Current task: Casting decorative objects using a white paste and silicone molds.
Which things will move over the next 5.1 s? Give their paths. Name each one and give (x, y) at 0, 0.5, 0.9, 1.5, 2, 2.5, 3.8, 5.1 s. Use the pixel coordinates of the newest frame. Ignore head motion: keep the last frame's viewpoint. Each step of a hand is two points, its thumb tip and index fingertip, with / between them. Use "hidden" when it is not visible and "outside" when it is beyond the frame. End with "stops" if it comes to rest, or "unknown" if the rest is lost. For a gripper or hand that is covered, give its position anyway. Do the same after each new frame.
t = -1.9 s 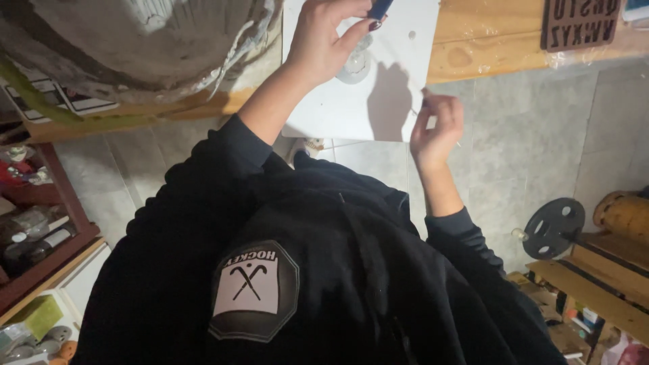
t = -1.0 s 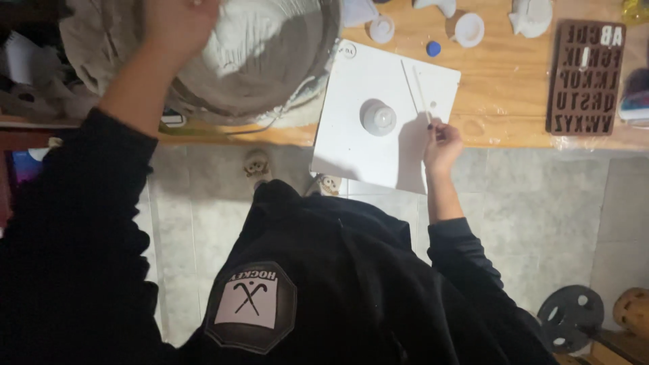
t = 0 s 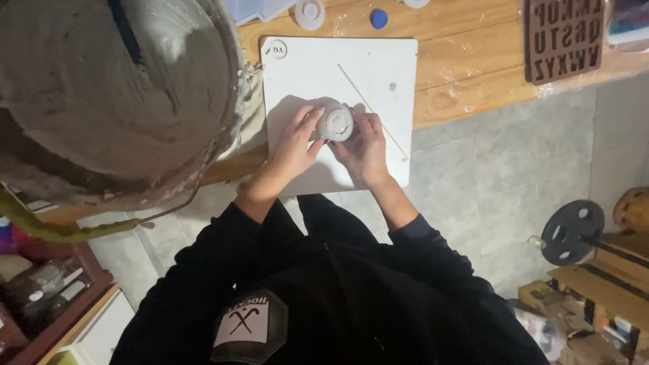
rounded silicone mold full of paste: (336, 123) (333, 121) (334, 121) (335, 117) (333, 121) (332, 119) (359, 121) (359, 121)
left hand: (323, 141)/(321, 109) (322, 137)/(319, 107) (321, 141)/(316, 115) (324, 137)/(320, 105) (318, 148)/(312, 125) (319, 138)/(315, 112) (336, 142)/(316, 83) (337, 175)/(325, 121)
right hand: (334, 144)/(349, 112) (335, 143)/(348, 108) (341, 144)/(352, 108) (340, 141)/(352, 107) (362, 146)/(364, 111) (346, 174)/(337, 144) (357, 141)/(376, 93) (352, 182)/(387, 141)

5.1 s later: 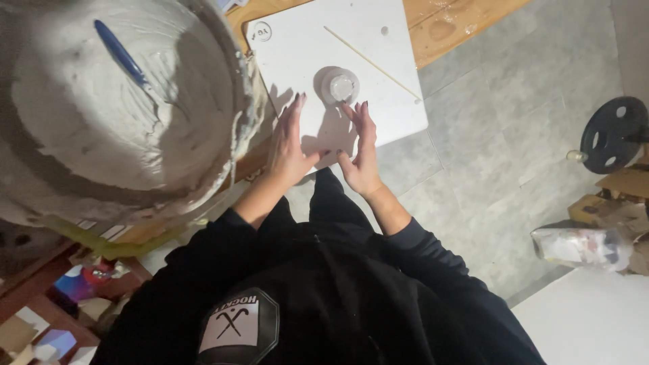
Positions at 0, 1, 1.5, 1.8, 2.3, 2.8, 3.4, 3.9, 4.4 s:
rounded silicone mold full of paste: (341, 87) (341, 87) (320, 89) (321, 95) (322, 94) (322, 92) (321, 93) stops
left hand: (327, 150)/(298, 96) (302, 143)/(298, 121) (314, 111)/(306, 80) (316, 120)/(306, 89) (324, 119)/(307, 90) (319, 117)/(309, 83) (313, 117)/(307, 81) stops
right hand: (341, 154)/(366, 103) (348, 123)/(354, 113) (327, 115)/(339, 70) (338, 121)/(345, 80) (343, 119)/(346, 78) (335, 119)/(344, 79) stops

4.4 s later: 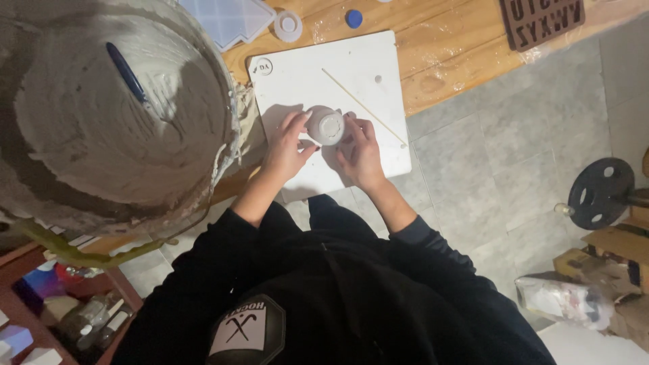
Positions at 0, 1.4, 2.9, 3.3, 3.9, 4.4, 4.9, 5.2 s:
rounded silicone mold full of paste: (327, 126) outside stops
translucent wide-rimmed silicone mold: hidden hidden outside outside (244, 203) (91, 199) (149, 176) (175, 201)
left hand: (316, 146)/(310, 112) (324, 149)/(316, 115) (465, 44)/(459, 7) (392, 126)/(396, 119) (216, 185)/(240, 174) (44, 196)/(79, 173) (139, 180)/(135, 158) (141, 200)/(139, 187)
right hand: (338, 150)/(345, 113) (346, 150)/(357, 110) outside (432, 6)/outside (307, 183)/(293, 179) (180, 77)/(156, 75) (168, 171)/(158, 156) (206, 187)/(207, 176)

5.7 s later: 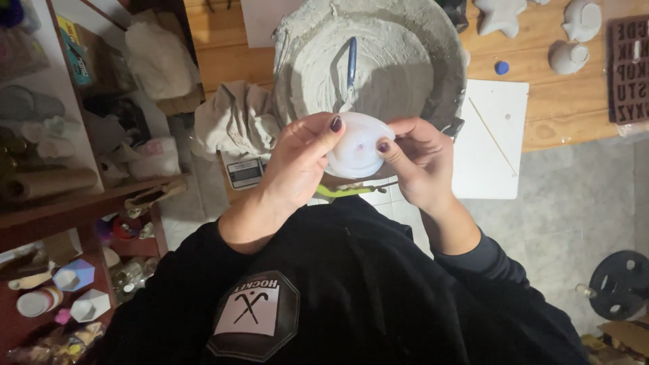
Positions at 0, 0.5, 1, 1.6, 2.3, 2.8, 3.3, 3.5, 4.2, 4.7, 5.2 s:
blue-handled spoon: (351, 75) (351, 75) (353, 83) (405, 106) (396, 121) (412, 111) (410, 134) (420, 130) (405, 175) (393, 162) (439, 132)
translucent wide-rimmed silicone mold: (357, 145) (295, 111) (231, 99) (296, 90) (318, 120) (330, 126) (334, 130) (340, 133) (372, 153) (349, 145) (282, 64)
gray bucket of paste: (369, 81) (369, 81) (369, 81) (389, 97) (414, 123) (427, 123) (431, 122) (435, 123) (448, 127) (451, 129) (399, 94)
left hand: (335, 126)/(350, 126) (321, 137)/(297, 76) (228, 70)/(241, 68) (321, 107)/(307, 96) (340, 132)/(333, 117) (352, 137)/(343, 122) (355, 140)/(348, 127) (358, 142)/(352, 129) (383, 157)/(380, 141) (367, 150)/(361, 135) (304, 67)/(298, 50)
right hand: (381, 143)/(383, 134) (319, 93)/(319, 86) (358, 77)/(354, 70) (415, 123)/(417, 107) (411, 129)/(394, 110) (425, 123)/(409, 103) (428, 142)/(412, 125) (426, 139)/(414, 123) (409, 179)/(407, 168) (394, 169)/(392, 159) (457, 151)/(449, 135)

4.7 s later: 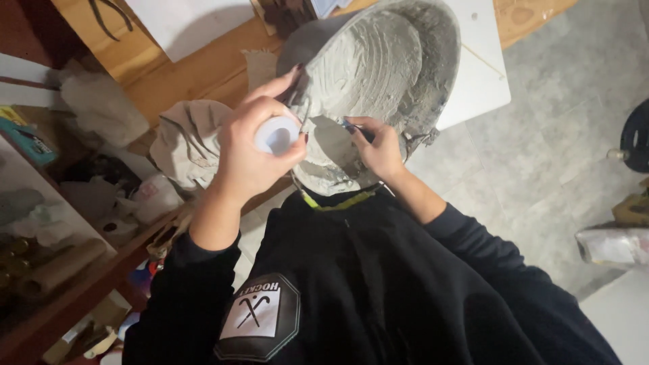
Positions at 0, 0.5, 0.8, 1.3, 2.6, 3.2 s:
blue-handled spoon: (350, 126) (376, 85) (398, 58) (415, 38) (403, 45) (391, 56)
translucent wide-rimmed silicone mold: (278, 137) (184, 66) (173, 68) (240, 95) (315, 117) (333, 108)
gray bucket of paste: (369, 89) (311, 54) (306, 59) stops
left hand: (300, 134)/(286, 121) (207, 62)/(195, 44) (151, 36)/(162, 40) (278, 134)/(233, 53) (328, 147)/(320, 77) (350, 141)/(338, 72)
right hand: (354, 132)/(348, 122) (402, 98)/(389, 84) (431, 77)/(415, 57) (463, 38)/(452, 23) (438, 32)/(449, 1) (411, 49)/(428, 12)

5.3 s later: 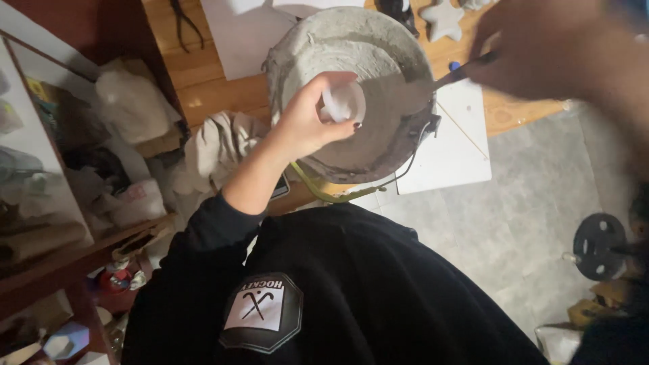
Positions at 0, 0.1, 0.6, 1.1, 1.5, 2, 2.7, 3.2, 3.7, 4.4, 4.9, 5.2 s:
blue-handled spoon: hidden (411, 97) (408, 100) (403, 104) (397, 108) (397, 108) (397, 108) (397, 108) (397, 108) hidden hidden hidden
translucent wide-rimmed silicone mold: (343, 102) (346, 94) (438, 41) (417, 114) (387, 140) (380, 143) (393, 143) (396, 152) (397, 151) (425, 121) (557, 100) (459, 148)
left hand: (354, 127)/(356, 78) (355, 116)/(361, 67) (418, 70)/(455, 5) (406, 141)/(412, 78) (367, 131)/(370, 123) (350, 135)/(359, 137) (378, 170)/(376, 132) (387, 171)/(387, 141) (389, 170)/(390, 141) (405, 147)/(414, 118) (528, 168)/(546, 84) (435, 191)/(441, 111)

